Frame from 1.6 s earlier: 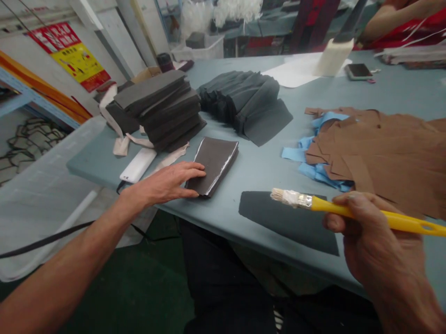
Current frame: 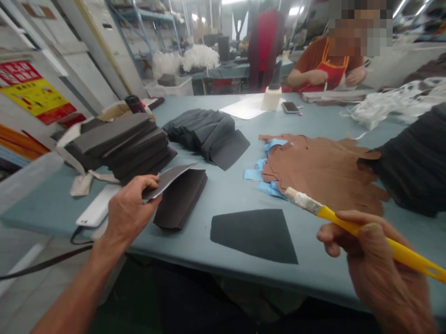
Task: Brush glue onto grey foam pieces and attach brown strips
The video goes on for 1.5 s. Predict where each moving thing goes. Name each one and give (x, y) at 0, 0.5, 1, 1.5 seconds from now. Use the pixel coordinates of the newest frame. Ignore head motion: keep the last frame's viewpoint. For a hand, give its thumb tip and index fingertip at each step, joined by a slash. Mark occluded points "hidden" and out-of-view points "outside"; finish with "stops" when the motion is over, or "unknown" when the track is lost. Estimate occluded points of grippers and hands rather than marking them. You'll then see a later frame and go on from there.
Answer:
yellow-handled glue brush: (352, 227) (366, 239) (373, 245) (363, 258)
grey tapered foam piece: (169, 178) (185, 156) (222, 195) (264, 241)
left hand: (157, 191)/(156, 189) (159, 181)/(149, 182) unknown
right hand: (359, 220)/(335, 219) (345, 232)/(329, 227) (332, 240)/(335, 239) (323, 250)/(340, 263)

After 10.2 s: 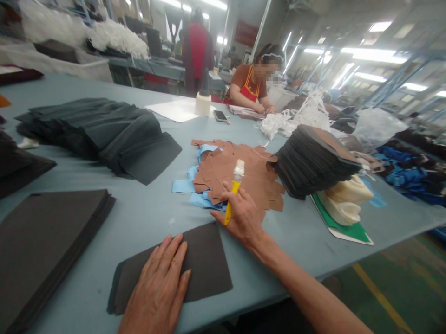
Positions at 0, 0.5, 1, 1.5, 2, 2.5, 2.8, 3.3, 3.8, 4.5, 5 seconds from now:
yellow-handled glue brush: (233, 192) (217, 180) (220, 220) (216, 235) (202, 260) (224, 246) (224, 247) (226, 247) (226, 243) (194, 242) (209, 240)
left hand: (184, 272)/(187, 245) (184, 271)/(188, 245) (187, 268)/(187, 245) (186, 277)/(189, 253) (180, 282)/(190, 253) (183, 277)/(190, 253) (195, 277)/(192, 246) (193, 283)/(183, 246) (160, 296)/(146, 256) (157, 292)/(147, 256) (196, 308)/(178, 264)
right hand: (214, 211)/(220, 202) (201, 201)/(206, 191) (211, 234)/(207, 237) (208, 247)/(206, 250) (175, 307)/(183, 274) (199, 287)/(209, 259) (206, 274)/(211, 258) (214, 266)/(212, 260) (214, 265)/(213, 256) (175, 267)/(176, 251) (202, 260)/(192, 251)

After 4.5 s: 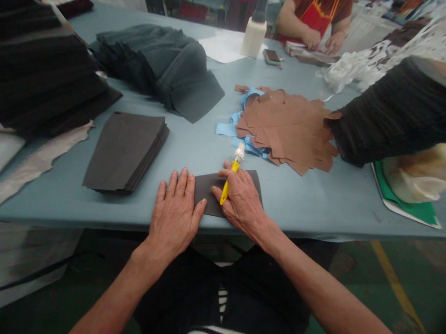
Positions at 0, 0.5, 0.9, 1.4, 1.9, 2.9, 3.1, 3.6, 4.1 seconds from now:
yellow-handled glue brush: (232, 173) (245, 175) (246, 176) (246, 176) (247, 177) (208, 181) (208, 177) (211, 178) (214, 189)
left hand: (202, 199)/(193, 176) (232, 215)/(218, 186) (222, 231)/(208, 197) (248, 247)/(239, 210) (249, 243)/(233, 207) (244, 234)/(232, 202) (242, 233)/(232, 203) (242, 231)/(232, 203) (237, 229)/(232, 202)
right hand: (215, 188)/(216, 177) (237, 189)/(229, 180) (236, 189)/(229, 181) (235, 189)/(230, 181) (234, 191)/(231, 184) (199, 170)/(201, 187) (199, 167)/(201, 182) (200, 167)/(202, 183) (203, 184)/(202, 195)

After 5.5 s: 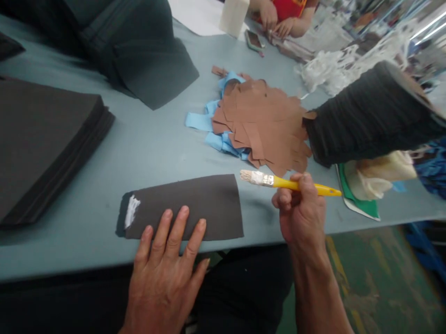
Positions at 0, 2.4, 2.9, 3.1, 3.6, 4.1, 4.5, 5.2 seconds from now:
yellow-handled glue brush: (291, 185) (252, 100) (299, 65) (428, 14) (358, 207) (352, 236) (253, 219) (185, 192)
brown strip: hidden (238, 100) (276, 76) (348, 67) (282, 240) (276, 268) (207, 263) (159, 230)
right hand: (304, 169)/(288, 180) (248, 121)/(240, 113) (276, 89)/(275, 82) (352, 55)/(363, 55) (313, 236)/(325, 239) (285, 259)/(303, 252) (211, 246)/(226, 240) (156, 213)/(170, 208)

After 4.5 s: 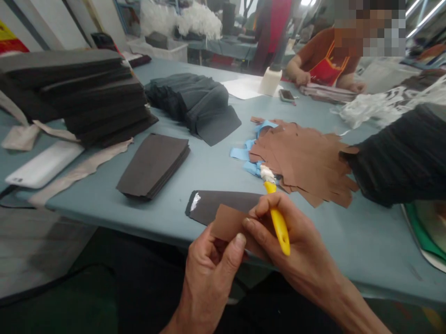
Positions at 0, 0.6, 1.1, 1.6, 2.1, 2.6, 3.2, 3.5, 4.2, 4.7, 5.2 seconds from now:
yellow-handled glue brush: (275, 207) (233, 190) (225, 189) stops
brown strip: (244, 232) (215, 212) (215, 210) (214, 208) stops
left hand: (245, 233)/(245, 232) (211, 245)/(215, 232) (209, 246)/(215, 236) (208, 244)/(214, 235) (210, 245)/(214, 230) (210, 245)/(215, 233) (210, 245)/(214, 233) (206, 240)/(210, 227) (191, 214)/(196, 205) (189, 208)/(194, 200) (186, 203)/(192, 194)
right hand: (247, 218)/(257, 219) (214, 201)/(223, 200) (211, 201)/(218, 199) (215, 204)/(216, 202) stops

